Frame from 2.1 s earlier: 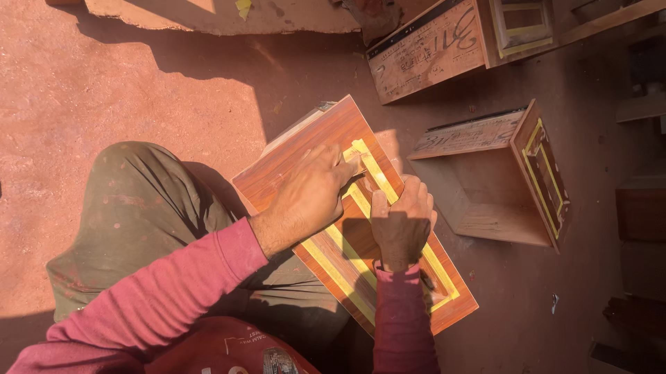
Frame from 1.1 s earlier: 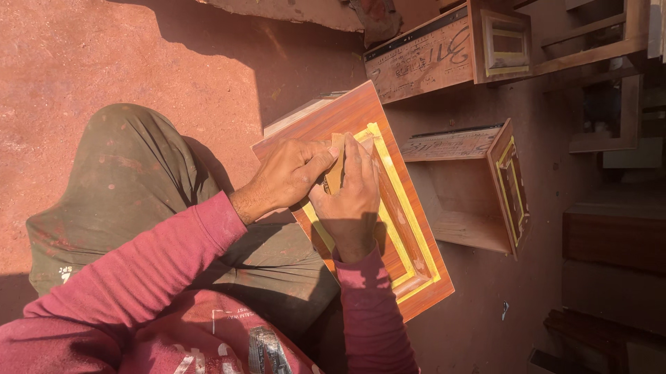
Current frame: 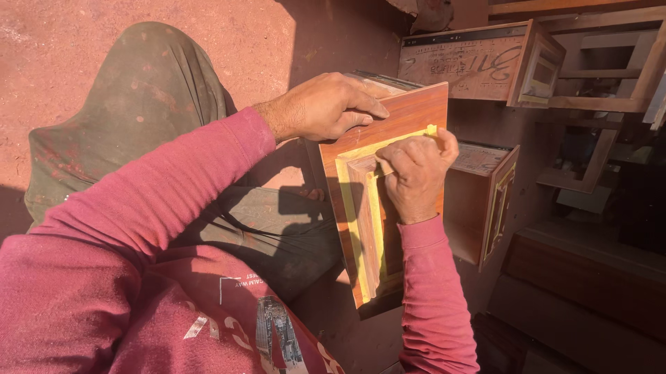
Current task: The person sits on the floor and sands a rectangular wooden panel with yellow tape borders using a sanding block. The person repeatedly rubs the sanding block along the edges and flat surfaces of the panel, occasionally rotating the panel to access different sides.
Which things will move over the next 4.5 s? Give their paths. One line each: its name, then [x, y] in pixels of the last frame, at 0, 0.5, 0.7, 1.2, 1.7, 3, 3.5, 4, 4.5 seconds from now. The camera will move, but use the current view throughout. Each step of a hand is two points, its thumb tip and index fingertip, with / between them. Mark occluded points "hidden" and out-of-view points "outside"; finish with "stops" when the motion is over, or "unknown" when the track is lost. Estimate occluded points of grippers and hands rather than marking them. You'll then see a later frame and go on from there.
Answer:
wooden drawer with yellow-taped front panel: [387, 197] [389, 194] [386, 195] [389, 193] [388, 195] [400, 190] [421, 210] [423, 219] [428, 213]
folded tan sandpaper piece: [387, 159] [380, 155] [381, 157] [424, 145] [422, 145] [404, 158] [372, 91] [403, 153] [412, 157]
left hand: [367, 121]/[382, 111] [368, 121]/[385, 113] [365, 118]/[382, 111] [367, 115]/[384, 111] [370, 115]/[384, 111] [382, 119]/[395, 105] [382, 60]/[386, 67] [403, 167]/[401, 148] [410, 176]/[412, 156]
right hand: [375, 152]/[374, 155] [364, 156]/[362, 158] [372, 160]/[368, 160] [371, 161]/[363, 160] [365, 157]/[357, 156] [419, 152]/[430, 138] [455, 172]/[487, 173] [450, 169]/[465, 173] [453, 165]/[463, 176]

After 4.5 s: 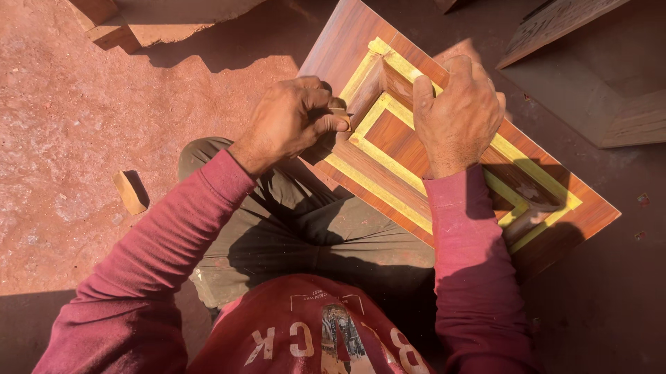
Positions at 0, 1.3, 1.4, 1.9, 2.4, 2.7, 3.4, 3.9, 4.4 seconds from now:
wooden drawer with yellow-taped front panel: [442, 145] [454, 156] [451, 158] [449, 158] [453, 156] [454, 163] [456, 167] stops
folded tan sandpaper piece: [339, 117] [350, 124] [340, 133] [325, 135] [337, 133] [367, 133] [366, 120] [346, 110] [348, 137]
left hand: [351, 133]/[344, 116] [354, 145]/[336, 122] [359, 146]/[339, 124] [336, 150]/[322, 130] [356, 133]/[337, 125] [379, 119]/[368, 109] [354, 125]/[348, 117] [351, 140]/[331, 105] [356, 154]/[346, 118]
right hand: [419, 82]/[444, 82] [420, 83]/[451, 84] [414, 89]/[452, 84] [418, 87]/[445, 87] [419, 82]/[452, 85] [417, 81]/[454, 78] [413, 87]/[457, 79] [412, 88]/[467, 67] [415, 86]/[461, 68]

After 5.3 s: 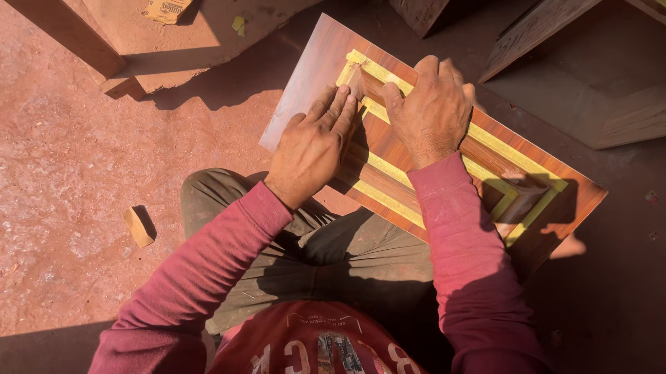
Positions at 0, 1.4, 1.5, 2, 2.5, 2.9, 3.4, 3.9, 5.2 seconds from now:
wooden drawer with yellow-taped front panel: [427, 151] [422, 153] [424, 155] [429, 174] [436, 181] [454, 185] [438, 167] [434, 178] [437, 196]
folded tan sandpaper piece: [352, 91] [304, 145] [308, 144] [331, 149] [342, 142] [358, 136] [380, 117] [396, 119] [338, 153]
left hand: [340, 134]/[346, 97] [306, 161]/[289, 157] [308, 164]/[293, 158] [324, 168]/[319, 156] [337, 162]/[336, 145] [360, 153]/[367, 132] [373, 139]/[375, 140] [382, 138]/[387, 105] [333, 157]/[325, 161]
right hand: [386, 86]/[415, 81] [375, 86]/[409, 78] [375, 87]/[409, 81] [372, 98]/[421, 70] [372, 100]/[411, 89] [399, 101]/[436, 87] [383, 116]/[386, 114] [397, 127]/[398, 115] [412, 123]/[410, 132]

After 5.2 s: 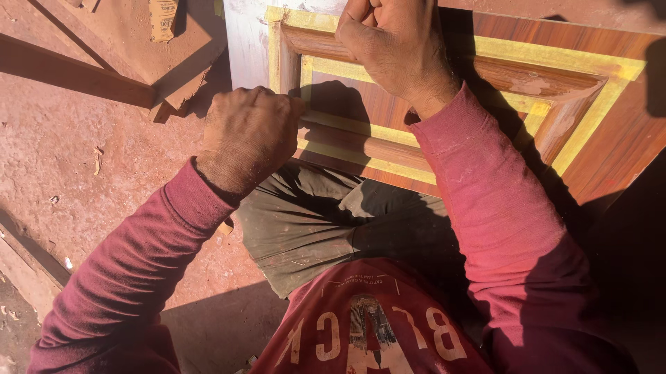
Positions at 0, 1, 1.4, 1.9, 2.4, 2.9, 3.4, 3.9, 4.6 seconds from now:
wooden drawer with yellow-taped front panel: [432, 104] [444, 106] [444, 105] [444, 102] [444, 101] [444, 100] [438, 107] [444, 105] [449, 99]
folded tan sandpaper piece: [296, 106] [304, 93] [301, 99] [305, 83] [306, 95] [296, 96] [276, 116] [309, 116] [317, 99]
left hand: [288, 113]/[288, 120] [300, 106]/[305, 105] [296, 101]/[277, 103] [310, 101]/[303, 91] [310, 101]/[306, 91] [307, 103]/[301, 98] [278, 118]/[275, 109] [296, 143]/[307, 111] [301, 122]/[314, 100]
right hand: [354, 23]/[358, 37] [361, 11]/[376, 45] [361, 24]/[369, 47] [361, 24]/[373, 52] unknown

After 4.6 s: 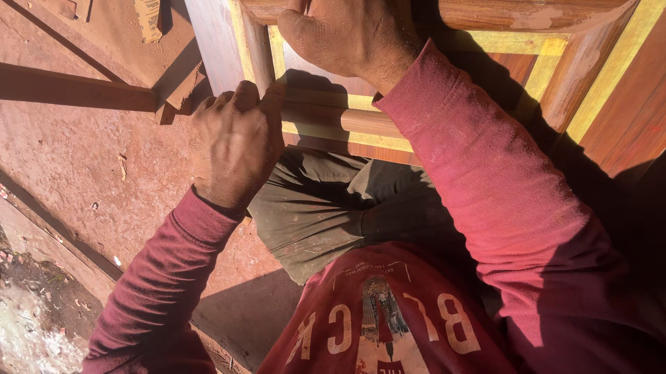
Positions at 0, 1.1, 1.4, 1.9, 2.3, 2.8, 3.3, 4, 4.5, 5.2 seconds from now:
wooden drawer with yellow-taped front panel: [425, 62] [374, 73] [365, 69] [394, 66] [404, 62] [406, 59] [413, 67] [403, 73] [409, 58] [408, 66]
folded tan sandpaper piece: [279, 85] [249, 182] [230, 152] [247, 125] [267, 103] [272, 101] [247, 141] [253, 123] [266, 96] [274, 92]
left hand: [267, 113]/[276, 86] [257, 193]/[249, 168] [235, 168]/[240, 131] [249, 152]/[257, 116] [266, 139]/[270, 107] [272, 143]/[273, 109] [251, 171]/[254, 133] [256, 131]/[260, 111] [265, 107]/[265, 80] [271, 97]/[272, 89]
right hand: outside/[311, 19] [290, 5]/[272, 5] [300, 9]/[280, 10] [305, 9]/[284, 9] [301, 27]/[289, 23] [299, 30]/[290, 22] outside/[296, 8] [306, 9]/[290, 6] [305, 20]/[291, 7] [302, 9]/outside

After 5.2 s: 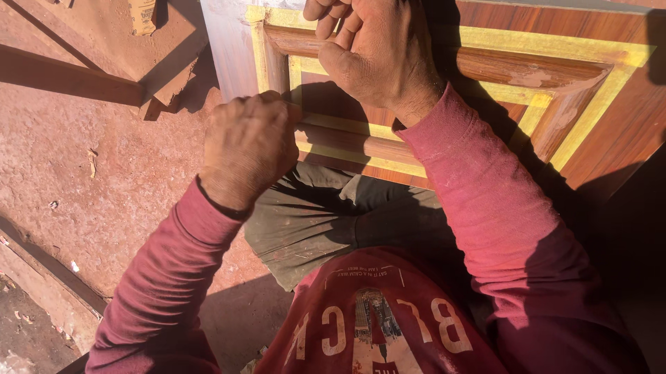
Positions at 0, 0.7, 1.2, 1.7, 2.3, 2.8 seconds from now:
wooden drawer with yellow-taped front panel: [427, 96] [424, 98] [424, 107] [381, 109] [278, 107] [282, 112]
folded tan sandpaper piece: [291, 104] [291, 115] [301, 148] [294, 178] [281, 176] [249, 151]
left hand: [288, 109]/[289, 100] [283, 126]/[293, 103] [298, 158]/[296, 156] [299, 185]/[275, 126] [284, 194]/[289, 162] [255, 179]/[246, 140]
right hand: [334, 34]/[326, 24] [342, 32]/[324, 31] [339, 45]/[322, 32] [332, 46]/[312, 39] [296, 108]/[269, 88] [286, 34]/[262, 13]

